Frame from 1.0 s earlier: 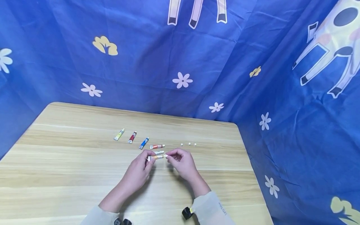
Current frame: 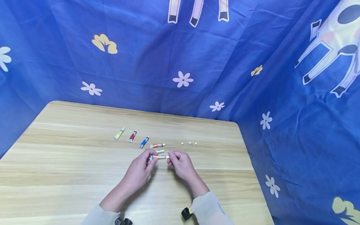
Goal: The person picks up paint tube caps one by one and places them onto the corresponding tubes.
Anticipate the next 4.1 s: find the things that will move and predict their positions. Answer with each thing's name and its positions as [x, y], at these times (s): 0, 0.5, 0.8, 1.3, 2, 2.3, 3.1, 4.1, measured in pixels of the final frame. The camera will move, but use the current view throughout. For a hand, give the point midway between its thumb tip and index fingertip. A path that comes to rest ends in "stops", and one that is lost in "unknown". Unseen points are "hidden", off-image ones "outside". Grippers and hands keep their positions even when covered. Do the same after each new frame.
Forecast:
right hand: [158, 158] [158, 155] [156, 157] [157, 155] [157, 157] [156, 158] [167, 149] [190, 142]

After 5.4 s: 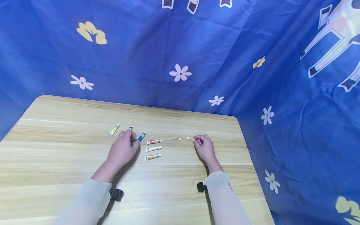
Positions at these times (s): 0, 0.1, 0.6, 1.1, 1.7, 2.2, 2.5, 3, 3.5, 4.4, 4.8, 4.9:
blue paint tube: [141, 137] [141, 137] [141, 137] [140, 137] [141, 138] [139, 139] [137, 143] [135, 152] [135, 154] [138, 155] stops
small white cap: [193, 139] [193, 139] [193, 139] [193, 139] [193, 139] [195, 139] [198, 138] [202, 137] [206, 136] [201, 135] stops
left hand: [126, 140] [126, 139] [130, 138] [130, 139] [127, 142] [126, 141] [125, 145] [124, 155] [125, 157] [126, 158] stops
right hand: [184, 141] [184, 141] [184, 141] [184, 141] [184, 140] [186, 139] [188, 138] [192, 138] [196, 137] [190, 137] stops

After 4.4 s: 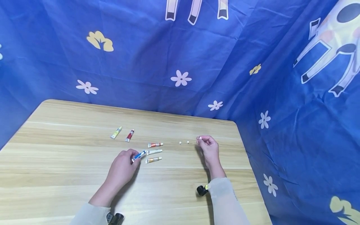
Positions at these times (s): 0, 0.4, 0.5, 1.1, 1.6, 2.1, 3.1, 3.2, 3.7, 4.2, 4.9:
blue paint tube: [139, 156] [140, 156] [140, 156] [144, 156] [149, 156] [151, 158] stops
small white cap: [200, 137] [198, 138] [198, 138] [187, 142] [166, 154] [160, 157] stops
left hand: [128, 159] [129, 159] [129, 159] [134, 158] [138, 158] [140, 160] [143, 161] stops
right hand: [189, 139] [188, 140] [187, 140] [177, 143] [156, 155] [150, 158] [152, 160] [153, 161] [154, 157] [152, 159] [152, 160]

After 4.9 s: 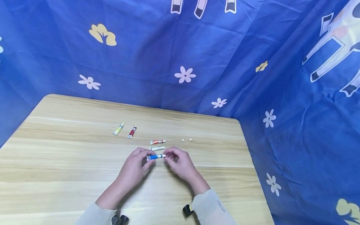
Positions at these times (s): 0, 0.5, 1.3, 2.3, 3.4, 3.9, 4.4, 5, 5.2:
blue paint tube: [155, 157] [156, 158] [156, 161] [154, 167] [154, 166] [157, 165] [154, 167] stops
small white cap: [165, 156] [165, 156] [165, 159] [162, 166] stops
left hand: [145, 158] [146, 159] [146, 160] [143, 169] [144, 168] [143, 161] [126, 144] [120, 135] [121, 134]
right hand: [154, 157] [154, 157] [154, 161] [183, 139] [181, 140] [181, 141] [181, 142] [186, 138] [187, 138]

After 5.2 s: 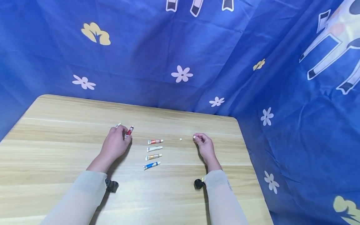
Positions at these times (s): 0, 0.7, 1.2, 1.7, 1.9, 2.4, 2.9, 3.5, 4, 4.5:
dark red paint tube: [129, 132] [131, 132] [131, 132] [129, 140] [131, 141] [137, 150] [146, 158] [155, 163] [156, 163] [158, 163]
small white cap: [195, 137] [195, 137] [196, 138] [199, 139] [199, 138] [197, 142] [181, 150] [168, 160] stops
left hand: [118, 134] [117, 134] [118, 135] [117, 141] [119, 143] [125, 153] [133, 160] [143, 164] [144, 165] [147, 165]
right hand: [185, 137] [185, 138] [185, 138] [188, 138] [189, 137] [186, 142] [170, 151] [156, 160] [155, 161] [157, 163]

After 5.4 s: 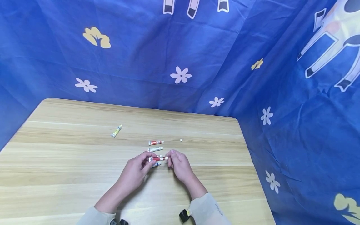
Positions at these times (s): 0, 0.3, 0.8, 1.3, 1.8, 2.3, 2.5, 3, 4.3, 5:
dark red paint tube: [157, 159] [156, 157] [156, 157] [157, 158] [157, 160] [158, 162] [156, 164] [155, 171] stops
small white cap: [167, 158] [166, 156] [165, 157] [167, 157] [165, 158] [166, 159] [165, 161] [162, 169] stops
left hand: [147, 161] [145, 159] [146, 160] [147, 160] [148, 162] [149, 164] [147, 165] [143, 174] [143, 176] [118, 147]
right hand: [158, 156] [156, 156] [156, 157] [157, 156] [156, 159] [157, 160] [155, 162] [167, 151] [171, 141] [171, 141]

